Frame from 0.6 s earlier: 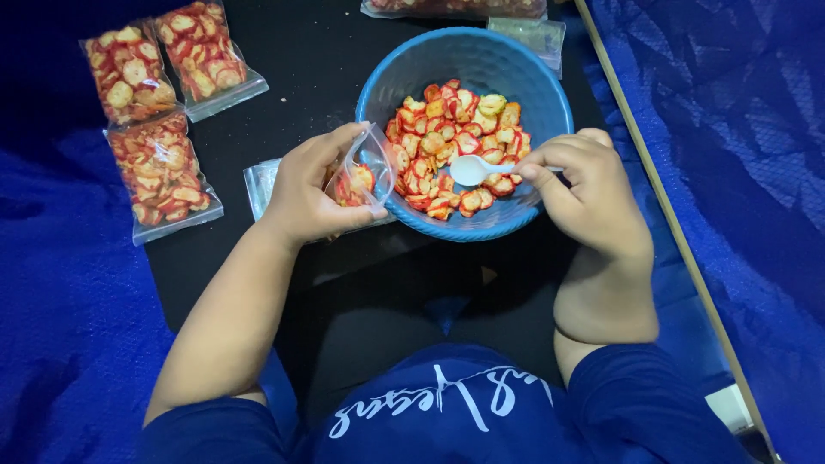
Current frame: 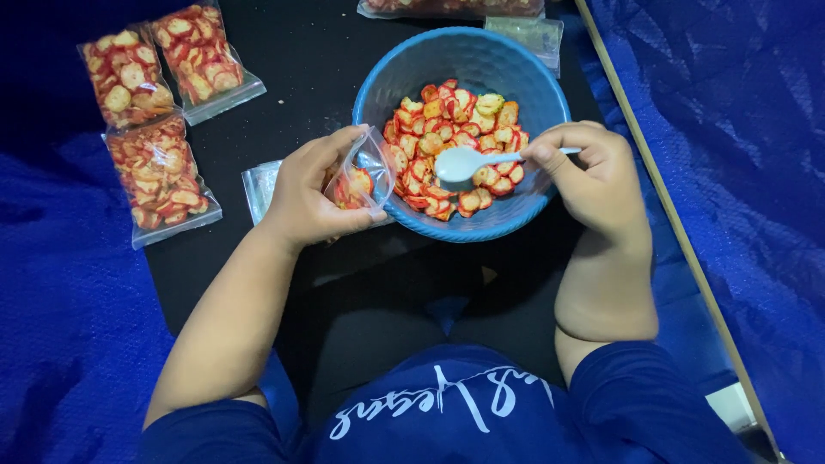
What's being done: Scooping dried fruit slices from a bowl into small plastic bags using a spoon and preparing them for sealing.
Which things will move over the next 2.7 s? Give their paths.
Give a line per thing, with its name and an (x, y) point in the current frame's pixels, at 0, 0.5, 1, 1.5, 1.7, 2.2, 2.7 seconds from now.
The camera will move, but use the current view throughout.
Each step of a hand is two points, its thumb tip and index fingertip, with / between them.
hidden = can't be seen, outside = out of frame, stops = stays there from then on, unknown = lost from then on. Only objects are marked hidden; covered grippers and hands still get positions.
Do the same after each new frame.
white plastic spoon: (482, 160) (469, 175) (468, 164) (439, 154) (475, 160) (463, 171) (455, 160)
right hand: (531, 149)/(527, 168) (507, 170)/(507, 174) (523, 162)/(521, 161) (478, 202)/(476, 193) (506, 184)/(507, 186) (498, 169)/(498, 176) (495, 168)/(495, 163)

